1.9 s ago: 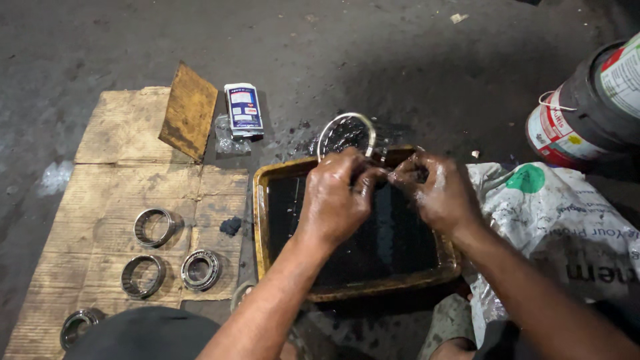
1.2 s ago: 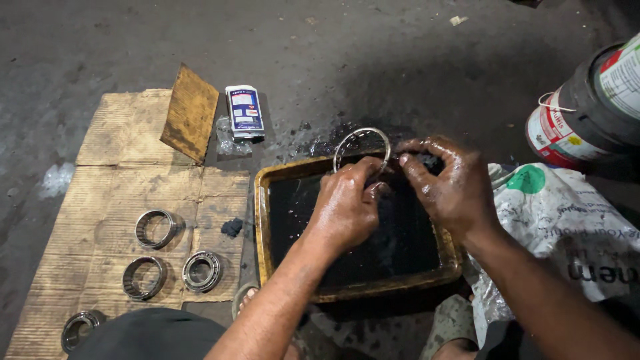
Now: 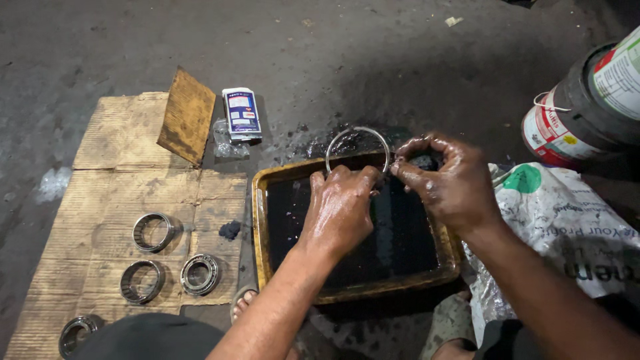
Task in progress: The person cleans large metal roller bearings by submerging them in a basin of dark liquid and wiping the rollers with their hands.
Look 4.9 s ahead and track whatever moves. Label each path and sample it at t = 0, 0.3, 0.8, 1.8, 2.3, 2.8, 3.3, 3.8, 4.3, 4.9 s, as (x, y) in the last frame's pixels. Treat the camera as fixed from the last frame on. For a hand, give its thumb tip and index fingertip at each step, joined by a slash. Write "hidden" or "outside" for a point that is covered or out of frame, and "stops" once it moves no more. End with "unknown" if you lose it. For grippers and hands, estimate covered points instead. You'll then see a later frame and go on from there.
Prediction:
metal roller bearing cage ring: (358, 155) (360, 156) (358, 158) (364, 160) (356, 175) (354, 171) (347, 172) stops
dark oily cleaning rag wad: (422, 162) (422, 166) (424, 165) (430, 162) (407, 177) (410, 174) (407, 179) (407, 180) (409, 176) (405, 181)
right hand: (399, 170)/(403, 161) (401, 173)/(408, 165) (399, 169)/(399, 160) (403, 166)/(403, 162) (381, 187)/(383, 182) (388, 184)/(388, 179) (383, 186)/(389, 174) (389, 186)/(392, 173) (386, 185)/(391, 177) (385, 185)/(386, 177)

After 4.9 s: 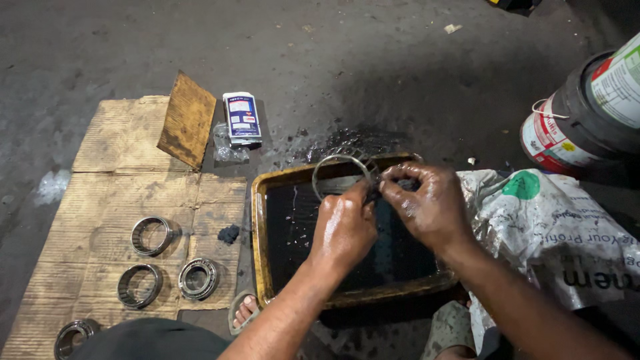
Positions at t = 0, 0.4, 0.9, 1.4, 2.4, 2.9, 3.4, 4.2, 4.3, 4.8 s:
right hand: (382, 189)/(383, 181) (384, 188)/(384, 181) (383, 186)/(383, 180) (394, 179)/(394, 174) (382, 186)/(380, 185) (385, 179)/(391, 168) (386, 190)/(393, 175) (386, 185)/(386, 182) (390, 186)/(388, 183) (383, 184)/(393, 174)

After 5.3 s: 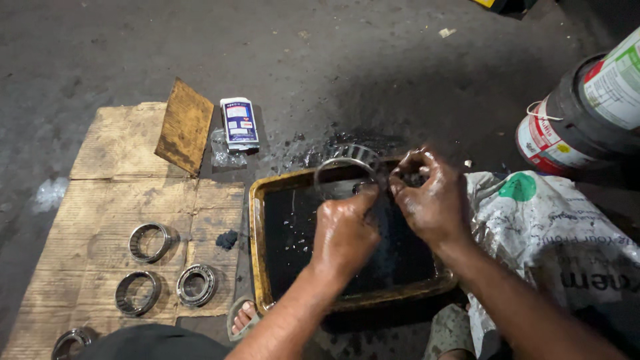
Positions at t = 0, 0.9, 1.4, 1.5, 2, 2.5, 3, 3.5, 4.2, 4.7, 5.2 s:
metal roller bearing cage ring: (349, 176) (342, 176) (343, 178) (345, 178) (344, 177) (345, 182) (355, 191) (341, 189) (344, 182) stops
dark oily cleaning rag wad: (411, 180) (404, 191) (403, 194) (409, 183) (405, 194) (414, 186) (421, 179) (407, 186) (404, 194) (403, 190) (417, 185)
left hand: (368, 210)/(380, 191) (362, 205)/(374, 183) (361, 209)/(375, 189) (364, 207)/(375, 192) (360, 211)/(376, 186) (374, 209)/(373, 199) (382, 211)/(382, 211) (372, 200)/(374, 194) (364, 212)/(375, 192) (366, 209)/(374, 195) (365, 206)/(374, 187)
right hand: (392, 183)/(399, 171) (381, 190)/(382, 180) (379, 191)/(392, 174) (383, 190)/(398, 172) (385, 191)/(401, 176) (389, 192)/(396, 181) (393, 178)/(400, 175) (383, 192)/(385, 186) (379, 193)/(396, 166) (378, 195)/(391, 169) (389, 191)/(398, 177)

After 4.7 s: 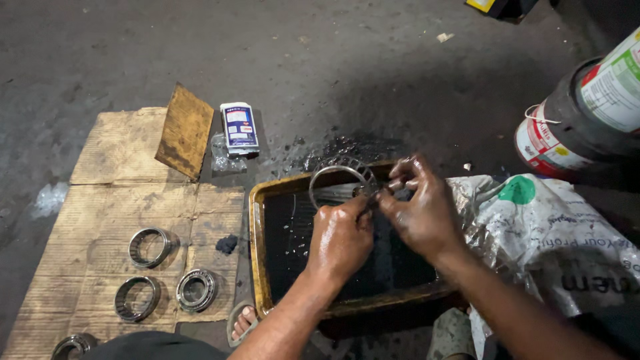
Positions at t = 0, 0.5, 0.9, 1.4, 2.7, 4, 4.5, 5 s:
dark oily cleaning rag wad: (402, 194) (415, 189) (408, 192) (406, 189) (400, 192) (404, 194) (400, 198) (406, 195)
left hand: (365, 213)/(373, 199) (364, 210)/(372, 190) (362, 214)/(380, 191) (361, 217)/(371, 188) (368, 208)/(375, 185) (362, 205)/(328, 182) (381, 211)/(371, 192) (374, 198)/(377, 200)
right hand: (377, 199)/(389, 173) (387, 195)/(397, 181) (384, 198)/(392, 186) (383, 196)/(393, 184) (408, 189)/(402, 177) (411, 191)/(406, 176) (404, 193)/(400, 178) (409, 190)/(407, 178)

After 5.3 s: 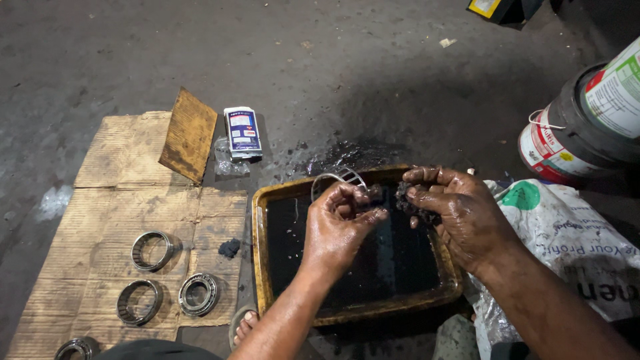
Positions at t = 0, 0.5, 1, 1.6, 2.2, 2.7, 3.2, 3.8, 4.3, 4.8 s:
metal roller bearing cage ring: (338, 193) (345, 204) (369, 215) (367, 198) (358, 197) (357, 198) (351, 199) (340, 195) stops
dark oily cleaning rag wad: (407, 199) (378, 208) (422, 174) (451, 163) (419, 178) (411, 191) (404, 201) (415, 182) (403, 194) (387, 209)
left hand: (384, 214)/(368, 201) (379, 238)/(359, 166) (395, 270)/(399, 182) (396, 222)/(376, 188) (381, 224)/(395, 207) (372, 233)/(392, 210) (379, 221)/(386, 209) (370, 215)/(371, 200) (373, 217)/(361, 190) (365, 222)/(360, 188)
right hand: (413, 194)/(408, 181) (383, 220)/(378, 189) (412, 185)/(422, 165) (441, 156)/(439, 152) (416, 192)/(414, 180) (396, 282)/(394, 282) (398, 215)/(383, 196) (413, 187)/(413, 178) (394, 209)/(392, 188) (379, 216)/(378, 201)

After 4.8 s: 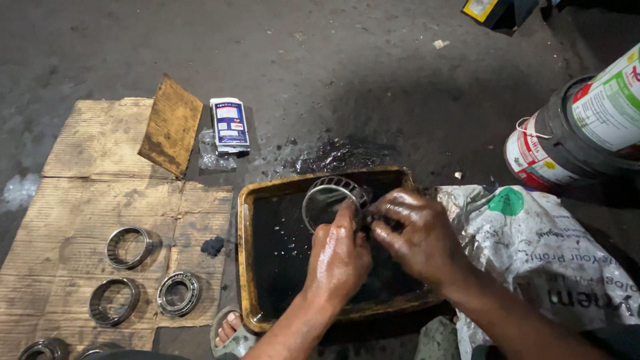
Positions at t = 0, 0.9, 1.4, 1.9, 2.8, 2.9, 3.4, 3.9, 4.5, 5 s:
dark oily cleaning rag wad: (381, 219) (381, 211) (385, 206) (389, 203) (403, 194) (403, 192) (392, 201) (382, 208) (394, 202) (391, 207)
left hand: (358, 232)/(353, 196) (362, 234)/(366, 225) (361, 230)/(365, 224) (356, 229)/(361, 221) (361, 225)/(372, 217) (365, 223)/(374, 215) (361, 231)/(367, 221) (353, 235)/(359, 218) (369, 230)/(370, 220) (358, 236)/(360, 228)
right hand: (372, 226)/(372, 211) (377, 219)/(376, 204) (380, 215)/(378, 197) (379, 215)/(378, 199) (405, 193)/(404, 187) (398, 198)/(397, 193) (380, 213)/(381, 199) (375, 218)/(377, 211) (384, 207)/(385, 195) (383, 215)/(381, 206)

